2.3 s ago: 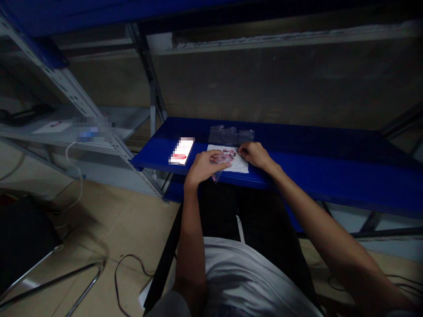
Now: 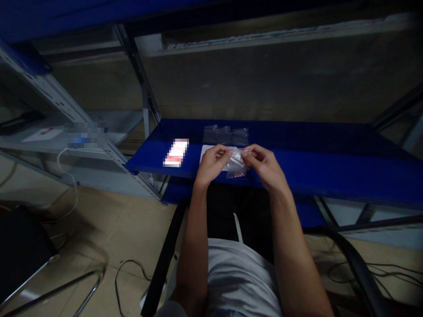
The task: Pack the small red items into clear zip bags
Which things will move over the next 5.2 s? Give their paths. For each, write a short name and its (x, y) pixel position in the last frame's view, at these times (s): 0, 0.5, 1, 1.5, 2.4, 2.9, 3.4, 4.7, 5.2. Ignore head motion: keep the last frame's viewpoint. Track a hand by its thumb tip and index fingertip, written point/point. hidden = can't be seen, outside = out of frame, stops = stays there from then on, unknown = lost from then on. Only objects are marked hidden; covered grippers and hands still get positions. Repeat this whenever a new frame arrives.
clear zip bag: (235, 163) (234, 165) (237, 165) (243, 163) (257, 160) (259, 162) (256, 165) stops
left hand: (234, 152)/(232, 155) (238, 154)/(234, 159) (236, 153)/(238, 155) (245, 152)/(247, 147) (249, 167)/(256, 157) (256, 170)/(258, 169) (250, 172)/(258, 169) (248, 154)/(246, 157) (242, 143)/(247, 138)
right hand: (240, 153)/(242, 155) (237, 155)/(238, 158) (236, 154)/(239, 158) (246, 153)/(251, 158) (259, 167)/(267, 156) (258, 166)/(265, 160) (256, 167)/(257, 162) (250, 139)/(252, 138) (249, 139)/(248, 137)

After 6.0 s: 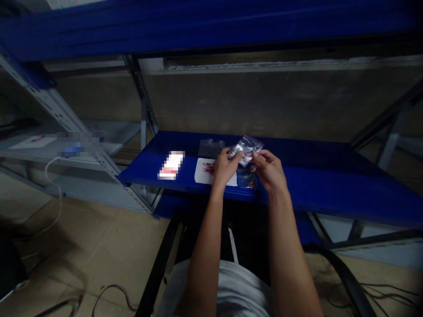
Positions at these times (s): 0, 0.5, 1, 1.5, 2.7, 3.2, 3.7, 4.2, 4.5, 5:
clear zip bag: (246, 151) (225, 172) (223, 170) (222, 169) (217, 172) (206, 171) (206, 171) (213, 172) (220, 174) (218, 175)
small red item: hidden hidden hidden hidden hidden hidden (220, 167) (232, 168) (226, 171) (224, 169)
left hand: (240, 152)/(234, 148) (228, 177)/(225, 168) (228, 179)/(221, 159) (228, 177)/(222, 163) (221, 177)/(217, 167) (213, 174)/(208, 165) (213, 175)/(208, 166) (221, 178)/(218, 166) (226, 181)/(224, 167) (223, 182)/(221, 168)
right hand: (252, 154)/(255, 156) (240, 174)/(239, 172) (230, 171)/(232, 174) (225, 167)/(227, 174) (228, 169)/(225, 171) (223, 170)/(221, 168) (222, 168)/(219, 167) (234, 168)/(235, 166) (226, 170)/(227, 170) (225, 169)/(223, 172)

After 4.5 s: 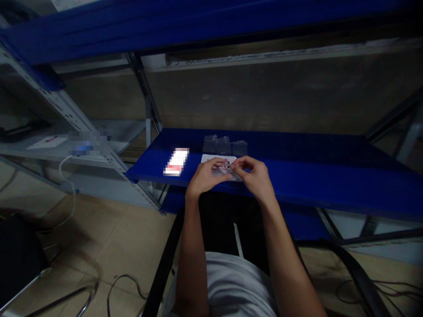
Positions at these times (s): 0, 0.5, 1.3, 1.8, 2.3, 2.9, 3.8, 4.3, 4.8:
clear zip bag: (225, 170) (223, 171) (210, 166) (209, 167) (214, 168) stops
left hand: (231, 177)/(229, 163) (228, 178)/(226, 164) (217, 168)/(210, 157) (217, 167)/(211, 157) (222, 170)/(217, 159) (223, 171)/(218, 159) (221, 169)/(216, 159) (225, 171)/(222, 160) (222, 169)/(219, 159)
right hand: (231, 166)/(232, 166) (230, 165)/(228, 167) (231, 168)/(226, 167) (228, 168)/(225, 169) (228, 160)/(225, 162) (230, 162)/(225, 164) (230, 164)/(227, 165) (222, 160)/(218, 163) (229, 165)/(225, 167)

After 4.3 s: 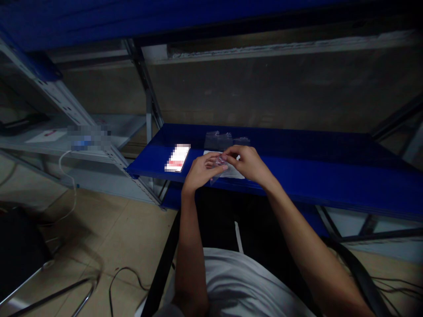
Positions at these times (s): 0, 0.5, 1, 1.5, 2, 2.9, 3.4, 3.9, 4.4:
small red item: hidden hidden (226, 165) (234, 158) (228, 158) hidden hidden hidden hidden
right hand: (225, 157)/(221, 159) (232, 162)/(228, 164) (229, 168)/(224, 169) (234, 158)/(233, 160) (231, 157)/(227, 160) (229, 163)/(226, 165) (226, 161)/(223, 164) (245, 160)/(242, 163) (233, 165)/(228, 164)

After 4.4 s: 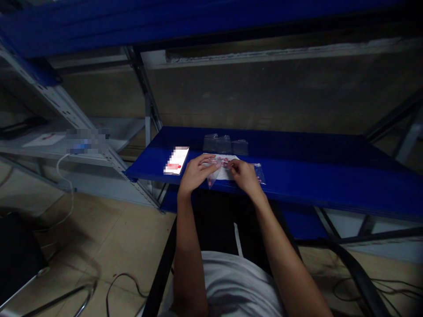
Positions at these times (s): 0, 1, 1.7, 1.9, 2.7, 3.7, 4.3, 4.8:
clear zip bag: (214, 170) (224, 171) (226, 171) (226, 171) (229, 169) (234, 169) (235, 170) (239, 171)
small red item: (228, 166) (243, 154) (233, 164) hidden hidden hidden hidden hidden
left hand: (221, 166)/(218, 158) (233, 172)/(230, 158) (236, 174)/(235, 162) (235, 175)/(233, 160) (228, 158)/(225, 157) (236, 158)/(232, 160) (238, 161)/(234, 162) (238, 162)/(235, 164)
right hand: (232, 168)/(227, 166) (243, 154)/(242, 156) (230, 163)/(231, 173) (230, 164)/(230, 172) (238, 161)/(238, 161) (241, 159)/(242, 161) (239, 161)/(240, 163) (239, 163)/(240, 164)

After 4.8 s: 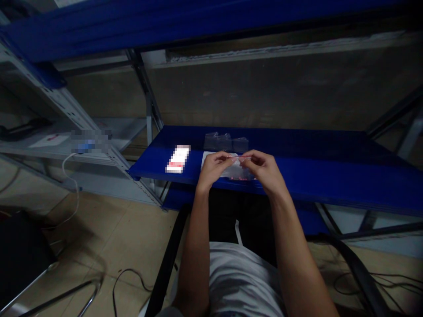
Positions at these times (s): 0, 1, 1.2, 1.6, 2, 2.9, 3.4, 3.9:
clear zip bag: (239, 168) (247, 170) (256, 167) (277, 168) (277, 172) stops
clear zip bag: hidden hidden hidden (223, 143) (223, 143) (223, 143) (224, 141) (231, 139)
left hand: (238, 159)/(234, 161) (247, 160)/(246, 157) (255, 169)/(250, 157) (275, 177)/(269, 165) (271, 178)/(271, 167) (228, 157)/(230, 154) (217, 145)/(218, 142) (219, 141)/(220, 141)
right hand: (239, 161)/(240, 161) (248, 159)/(248, 161) (259, 154)/(259, 156) (277, 171)/(280, 160) (278, 175)/(286, 163) (247, 153)/(245, 151) (231, 146)/(231, 142) unknown

